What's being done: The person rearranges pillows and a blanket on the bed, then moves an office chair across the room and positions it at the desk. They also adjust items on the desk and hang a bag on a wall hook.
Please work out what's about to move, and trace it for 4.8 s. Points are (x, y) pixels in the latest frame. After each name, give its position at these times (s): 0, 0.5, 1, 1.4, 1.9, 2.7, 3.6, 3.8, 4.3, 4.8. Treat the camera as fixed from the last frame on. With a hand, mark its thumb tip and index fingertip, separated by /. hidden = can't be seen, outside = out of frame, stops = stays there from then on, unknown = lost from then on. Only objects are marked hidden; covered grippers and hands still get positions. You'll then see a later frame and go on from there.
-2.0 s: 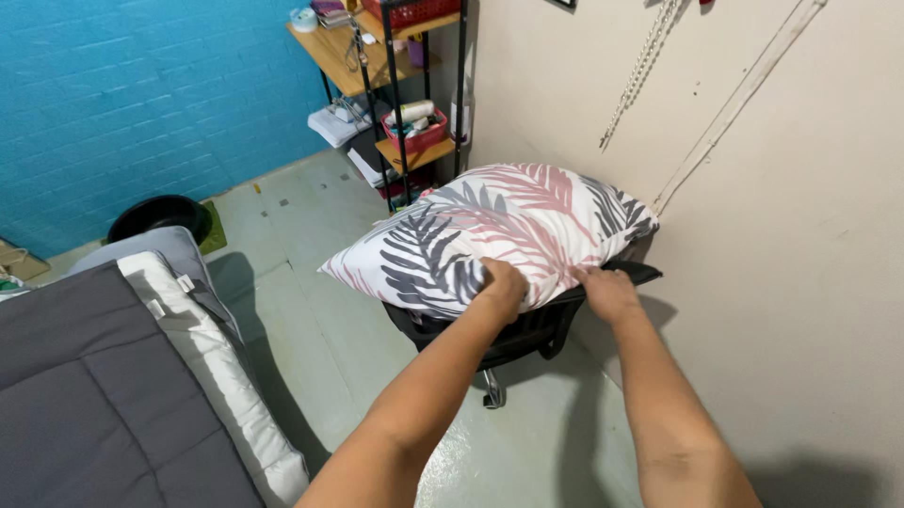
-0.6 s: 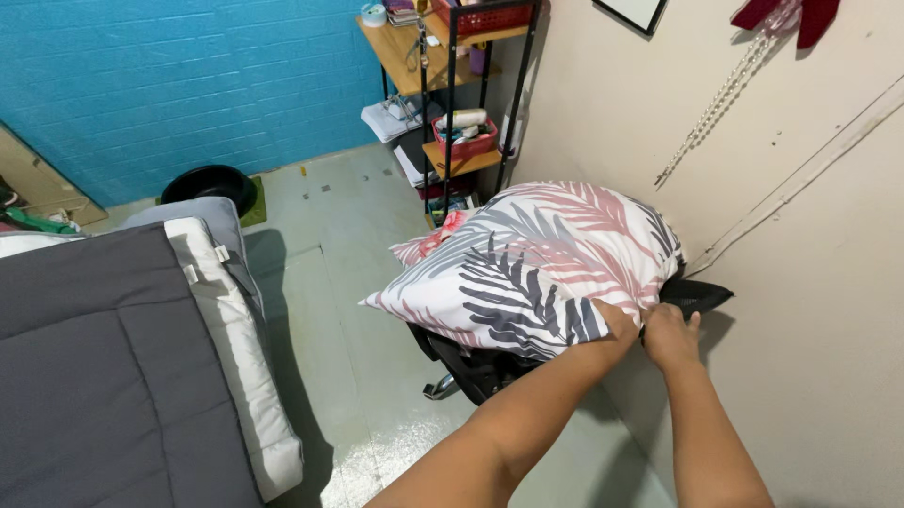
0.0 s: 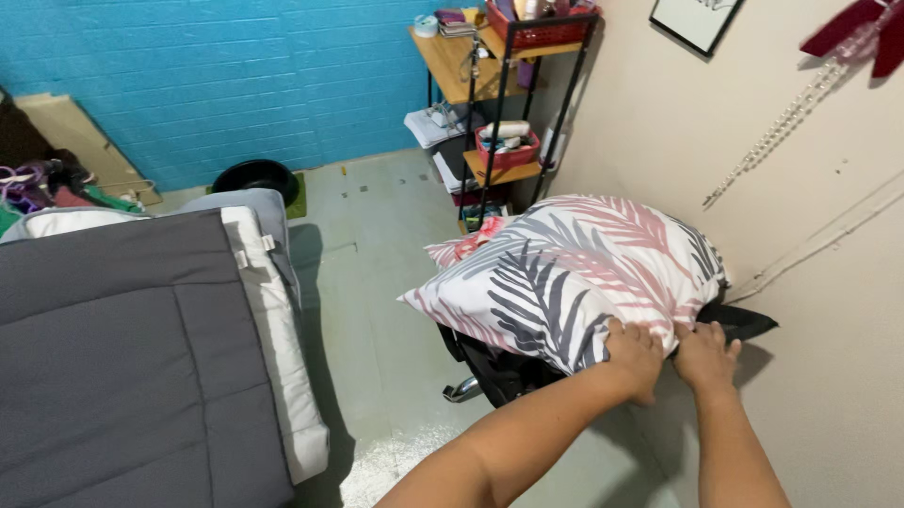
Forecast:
black office chair: (511, 378) (549, 375) (434, 304) stops
large leaf-print pillow: (579, 279) (580, 280) (599, 271) stops
left hand: (648, 404)/(654, 336) (610, 359)/(603, 317) (460, 285)/(453, 271) (351, 249)/(347, 240) (368, 177)/(368, 163) (437, 62)/(438, 54) (511, 10)/outside (520, 10)/outside (523, 34)/(532, 25) (514, 34)/(518, 37)
right hand: (681, 339)/(674, 319) (684, 339)/(689, 315) (522, 251)/(512, 234) (426, 282)/(429, 259) (380, 202)/(388, 170) (409, 62)/(416, 43) (517, 30)/(540, 17) (517, 33)/(544, 11) (518, 29)/(527, 20) (507, 25)/(516, 16)

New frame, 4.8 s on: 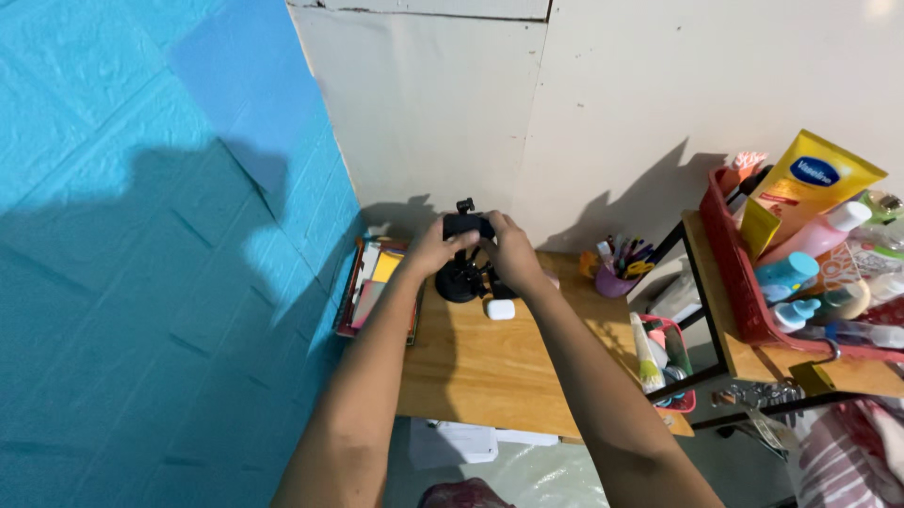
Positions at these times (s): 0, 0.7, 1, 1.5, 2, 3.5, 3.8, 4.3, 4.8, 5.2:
black neck-loop phone mount: (466, 243) (484, 198) (540, 291) (548, 344) (544, 357) hidden hidden hidden hidden hidden
left hand: (472, 236)/(459, 229) (472, 200)/(470, 194) (561, 283)/(554, 276) (587, 383)/(596, 348) (584, 414)/(588, 391) outside outside outside outside outside
right hand: (481, 242)/(483, 219) (485, 244)/(506, 217) (559, 279)/(558, 262) (607, 333)/(595, 331) (596, 363)/(609, 352) outside outside outside outside outside

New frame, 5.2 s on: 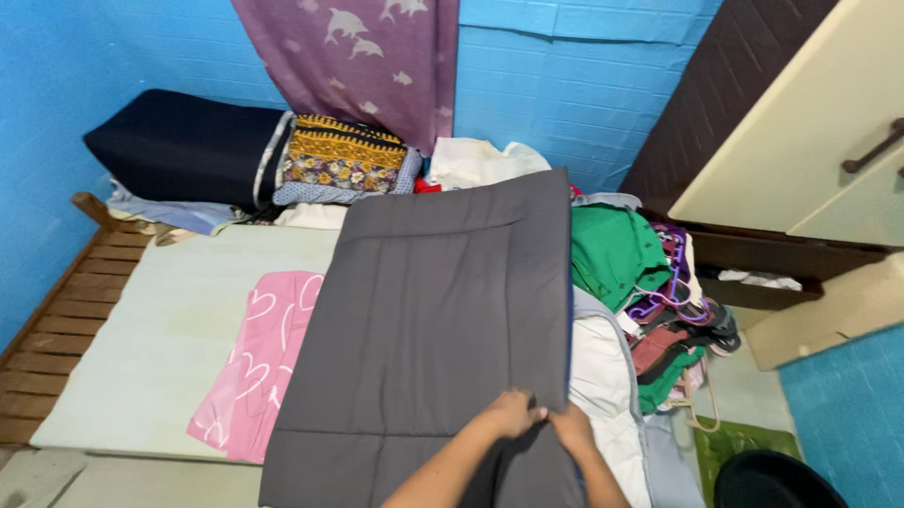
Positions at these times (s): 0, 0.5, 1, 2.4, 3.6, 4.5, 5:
dark gray and blue star-print mat: (431, 339) (410, 336) (348, 263) (166, 266) (290, 251) stops
light gray and white comforter: (607, 395) (607, 395) (607, 395) (607, 395) (607, 395) (607, 395) (474, 331)
left hand: (545, 413)/(529, 402) (489, 343)/(466, 337) (300, 286)/(307, 288) outside (215, 289)/(220, 292) (469, 385)/(460, 399) (564, 327)/(558, 349)
right hand: (542, 403)/(563, 389) (470, 356)/(473, 357) (291, 312)/(304, 312) outside (168, 290)/(177, 278) (526, 427)/(544, 429) (601, 387)/(642, 368)

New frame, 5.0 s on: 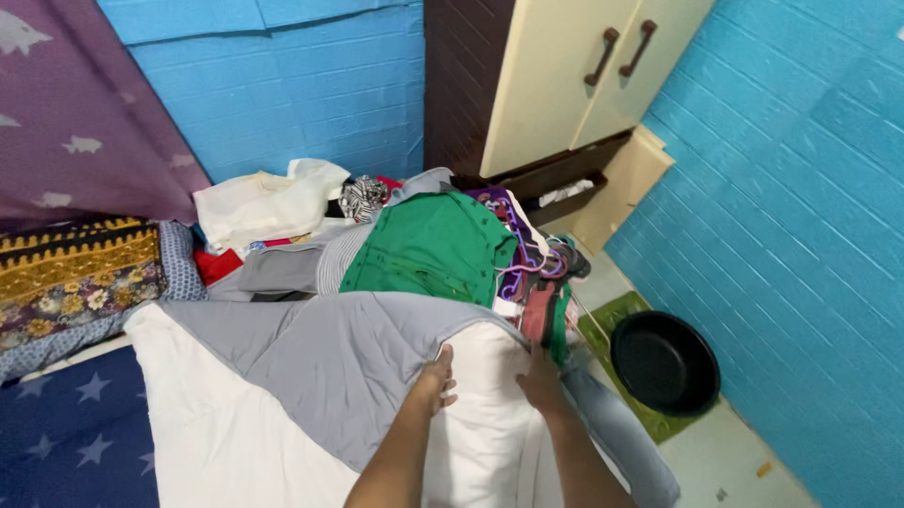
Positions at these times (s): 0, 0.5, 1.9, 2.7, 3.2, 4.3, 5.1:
light gray and white comforter: (367, 402) (349, 417) (81, 422) outside outside outside outside
left hand: (452, 339)/(457, 360) (345, 332)/(341, 332) outside outside outside outside outside
right hand: (511, 371)/(533, 332) (512, 427)/(523, 410) outside outside outside outside outside

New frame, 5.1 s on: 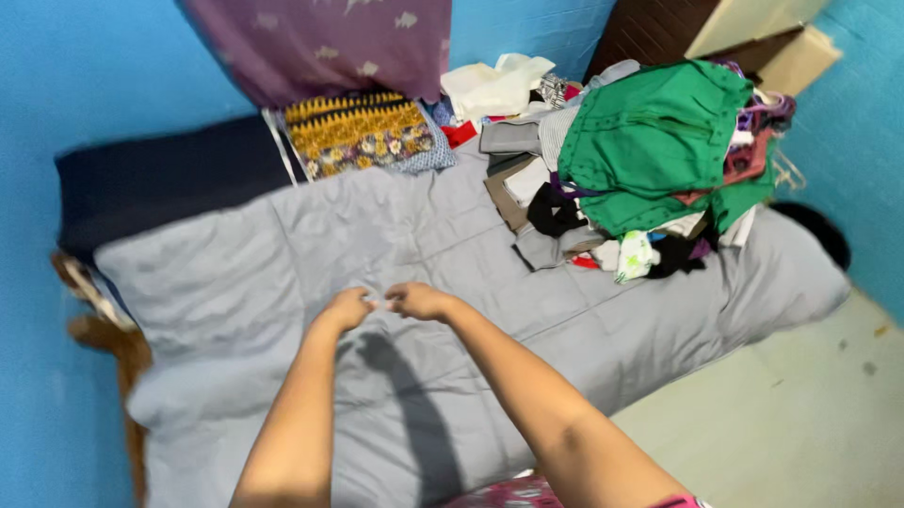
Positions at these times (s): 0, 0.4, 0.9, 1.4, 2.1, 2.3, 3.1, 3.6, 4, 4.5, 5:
light gray and white comforter: (410, 332) (410, 332) (410, 332) (338, 348) (334, 326) (382, 308) stops
left hand: (386, 299)/(378, 286) (391, 334)/(376, 335) (216, 490)/(203, 500) outside outside (218, 460)/(196, 461) (603, 259)/(602, 254) (850, 445)/(853, 444) outside outside outside
right hand: (380, 307)/(379, 298) (426, 348)/(423, 335) (287, 365)/(276, 353) (170, 295)/(140, 242) (97, 267)/(100, 268) (167, 360)/(151, 345) (587, 263)/(583, 266) (841, 440)/(839, 433) outside outside outside

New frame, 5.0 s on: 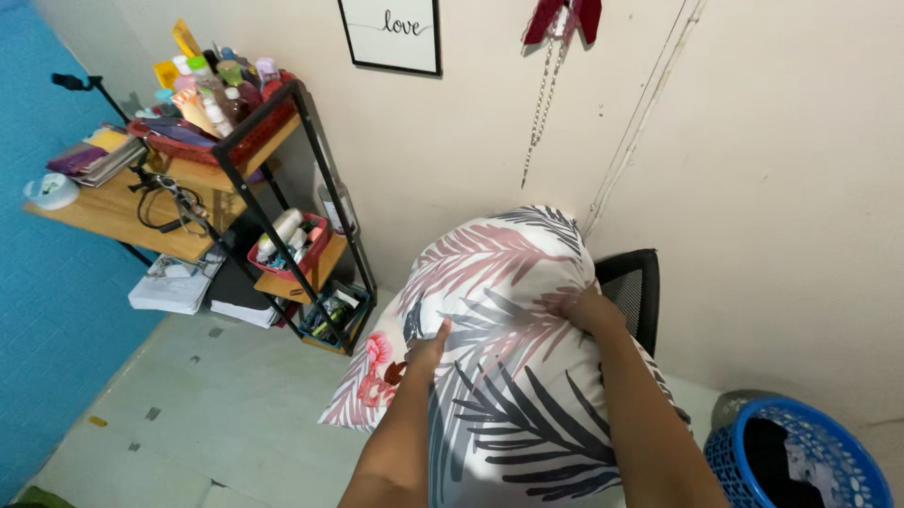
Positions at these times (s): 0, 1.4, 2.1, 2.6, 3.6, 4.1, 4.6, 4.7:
large leaf-print pillow: (516, 360) outside hidden hidden hidden hidden hidden hidden
pink-striped leaf-print pillow: hidden hidden hidden hidden (490, 336) (490, 336) (495, 356) (494, 363)
left hand: (451, 322)/(407, 341) outside unknown
right hand: (557, 304)/(564, 293) outside unknown

